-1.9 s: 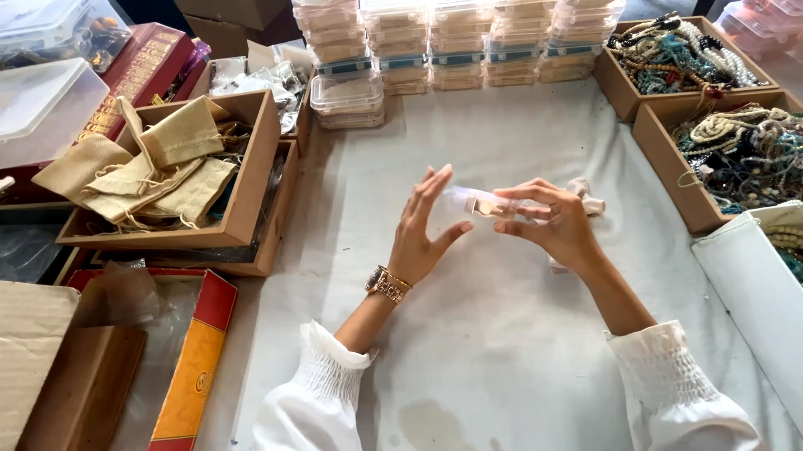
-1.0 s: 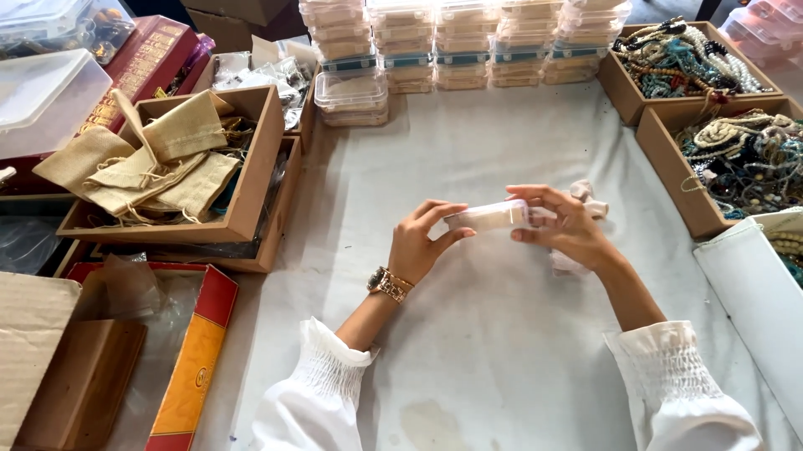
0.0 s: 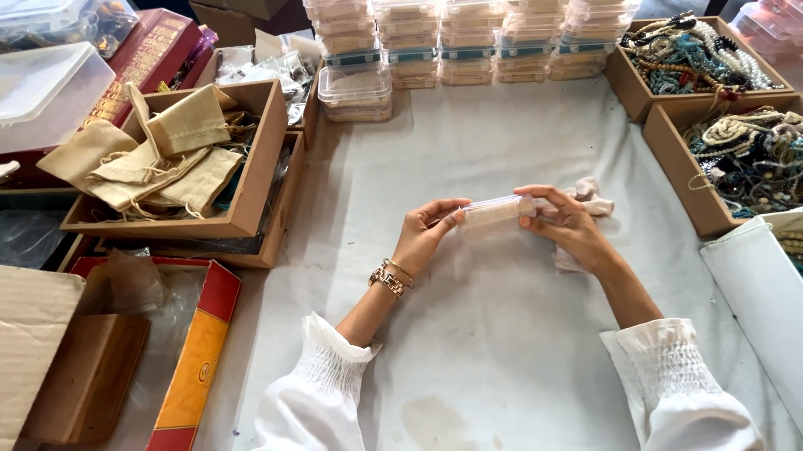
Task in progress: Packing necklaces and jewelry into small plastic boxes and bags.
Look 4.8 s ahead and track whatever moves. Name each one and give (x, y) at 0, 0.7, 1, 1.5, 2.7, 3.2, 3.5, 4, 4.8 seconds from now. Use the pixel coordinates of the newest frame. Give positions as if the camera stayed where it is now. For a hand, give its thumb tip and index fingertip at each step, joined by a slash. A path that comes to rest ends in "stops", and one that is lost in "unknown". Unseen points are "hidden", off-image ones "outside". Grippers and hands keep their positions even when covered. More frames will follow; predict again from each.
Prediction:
small clear plastic box with hinged lid: (494, 213) (483, 222) stops
beige drawstring pouch: (493, 217) (481, 227) (483, 226) (484, 224) (478, 223) (475, 228) (480, 233) stops
left hand: (460, 213)/(467, 203) (444, 200)/(428, 196) (457, 211)/(454, 210) (458, 212)/(452, 210) (462, 221)/(453, 203) (472, 243)/(459, 218) (470, 241)/(460, 230) (465, 225)/(455, 222) (432, 200)/(428, 175)
right hand: (522, 224)/(516, 194) (504, 237)/(526, 187) (507, 224)/(520, 222) (491, 244)/(486, 215) (498, 225)/(501, 199) (501, 235)/(505, 220) (501, 234)/(496, 215) (510, 234)/(513, 223) (518, 234)/(517, 181)

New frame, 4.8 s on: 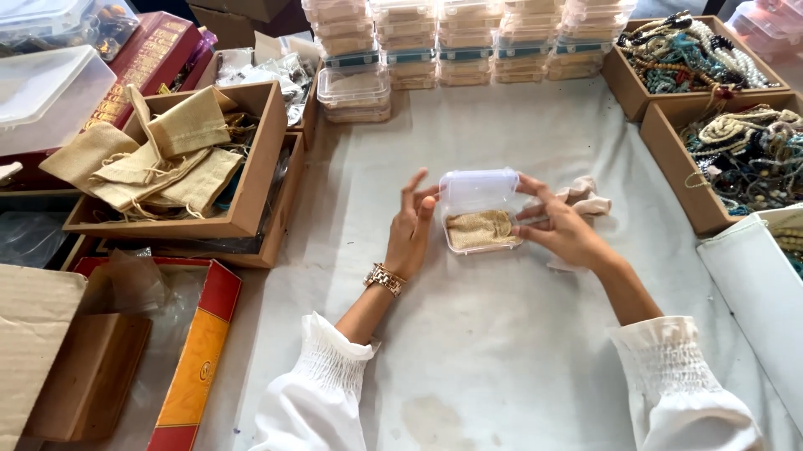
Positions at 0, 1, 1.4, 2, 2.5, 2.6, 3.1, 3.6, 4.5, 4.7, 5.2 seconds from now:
beige drawstring pouch: (481, 229) (482, 232) (487, 217) (484, 212) (480, 208) (482, 207) (483, 216) (481, 220) (495, 221) hidden hidden
pale pink wiping cloth: (583, 202) (583, 202) (583, 202) (583, 202) (583, 202) (583, 202) (583, 202) (583, 202) (562, 229) (486, 215) (498, 204)
left hand: (428, 199)/(424, 173) (470, 253)/(465, 217) (462, 225)/(456, 193) (460, 222)/(452, 196) (456, 220)/(448, 195) (459, 222)/(447, 198) (463, 224)/(459, 187) (462, 220)/(463, 190) (480, 257)/(472, 212) (480, 257)/(461, 208) (478, 253)/(464, 211)
right hand: (515, 231)/(513, 179) (504, 256)/(494, 211) (509, 238)/(503, 197) (509, 230)/(509, 200) (510, 225)/(512, 201) (513, 222)/(513, 199) (507, 222)/(507, 181) (505, 227)/(504, 182) (573, 220)/(569, 213) (495, 241)/(476, 215) (513, 210)/(499, 184)

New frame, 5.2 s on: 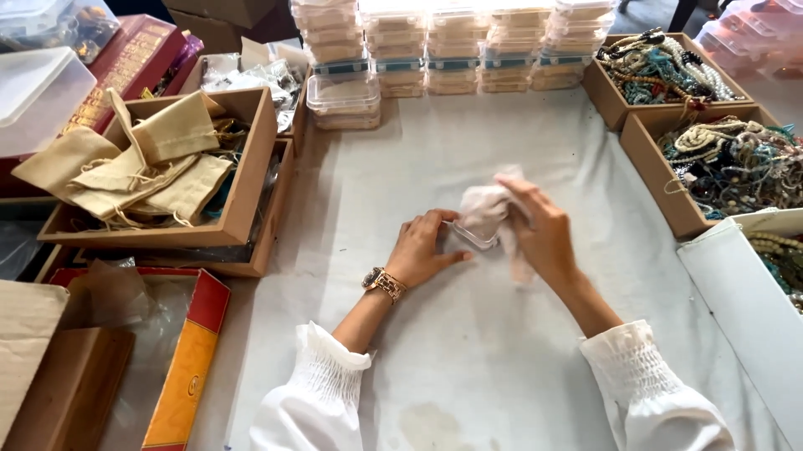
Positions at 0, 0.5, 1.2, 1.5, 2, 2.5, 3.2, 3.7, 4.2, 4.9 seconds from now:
pale pink wiping cloth: (493, 210) (469, 213) (480, 222) (516, 240) (512, 237) (490, 223) (496, 213) (504, 255) (478, 227) (500, 228)
left hand: (469, 259)/(456, 218) (476, 255)/(438, 218) (474, 269)/(444, 212) stops
right hand: (505, 216)/(491, 190) (468, 246)/(461, 230) (487, 244)/(478, 222) (509, 233)/(490, 214) (500, 233)/(491, 216) (482, 242)/(480, 228) (493, 213)/(491, 201) (511, 254)/(489, 227) (456, 259)/(445, 238) (499, 229)/(493, 217)

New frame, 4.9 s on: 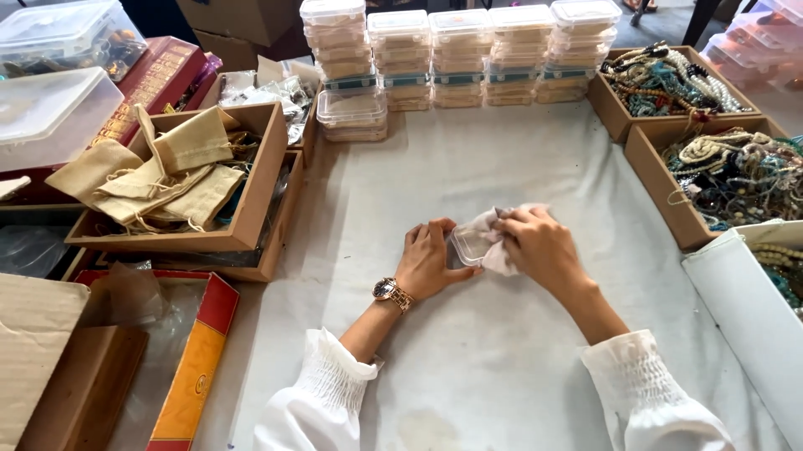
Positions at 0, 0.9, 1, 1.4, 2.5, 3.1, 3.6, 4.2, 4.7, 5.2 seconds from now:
small clear plastic box with hinged lid: (477, 239) (476, 242) (476, 244) (476, 244) (480, 243) (482, 243) (497, 240) (485, 214) outside (402, 15)
pale pink wiping cloth: (501, 238) (500, 227) (505, 233) (493, 231) (502, 220) (512, 221) (560, 212) (548, 205) stops
left hand: (477, 272)/(448, 225) (477, 273)/(448, 226) (476, 272)/(448, 225) (474, 272)/(448, 225) (481, 272)/(449, 224) (478, 274)/(448, 225) (494, 279)/(486, 229) (467, 231)/(489, 208) (406, 17)/outside (404, 35)/(409, 6)
right hand: (501, 240)/(495, 227) (504, 239)/(490, 224) (499, 248)/(491, 232) (495, 245)/(486, 231) (495, 239)/(482, 219) (505, 231)/(497, 216) (521, 219)/(523, 209) stops

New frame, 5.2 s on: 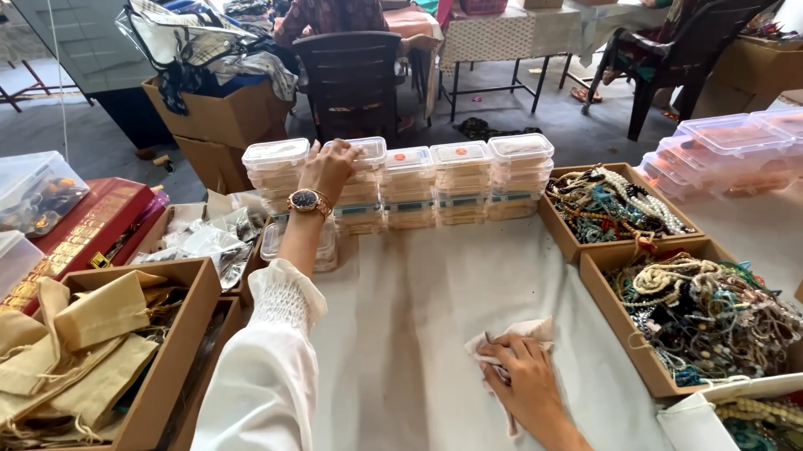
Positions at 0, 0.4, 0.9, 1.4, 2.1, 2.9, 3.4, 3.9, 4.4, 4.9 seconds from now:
small clear plastic box with hinged lid: (355, 154) (347, 152) (342, 152) (342, 152) (344, 152) (345, 151) (351, 195) stops
pale pink wiping cloth: (512, 343) (512, 343) (512, 343) (512, 343) (512, 343) (512, 343) (512, 343) (512, 343) (512, 343) (648, 376)
left hand: (358, 170)/(362, 146) (345, 165)/(344, 151) (332, 189)/(298, 126) (303, 173)/(297, 151) (359, 172)/(354, 151) (365, 177)/(356, 151) (408, 285)/(397, 241) unknown
right hand: (485, 368)/(485, 353) (486, 367)/(485, 353) (488, 367)/(486, 352) (489, 367)/(487, 353) (489, 369)/(487, 354) (489, 368)/(487, 354) (490, 370)/(488, 355) (548, 354)/(553, 332) (768, 415)/(792, 403) (630, 397)/(653, 380)

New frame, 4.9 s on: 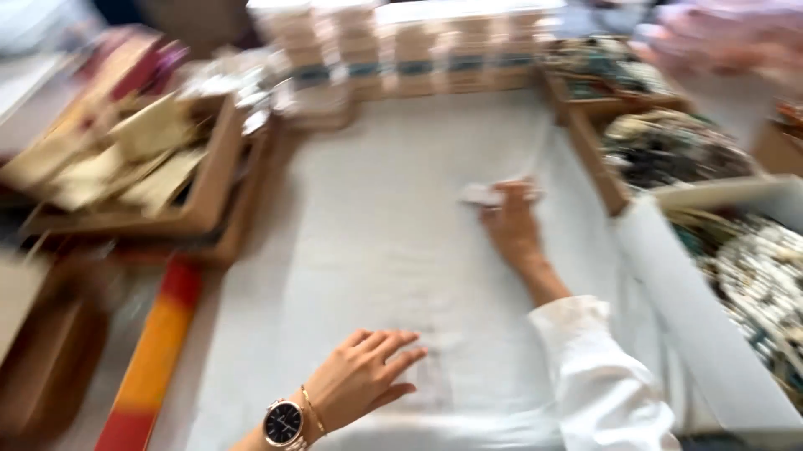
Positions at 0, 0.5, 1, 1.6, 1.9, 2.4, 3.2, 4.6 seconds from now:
pale pink wiping cloth: (494, 194) (401, 273) stops
left hand: (412, 389)/(419, 352) (398, 310)/(375, 255) (396, 298)/(377, 256) stops
right hand: (485, 213)/(497, 194) (379, 294)/(384, 273) (435, 196)/(432, 176) (548, 184)/(550, 161) (560, 126)/(566, 116) (528, 163)/(547, 168) (555, 178)/(561, 170) (586, 162)/(571, 149)

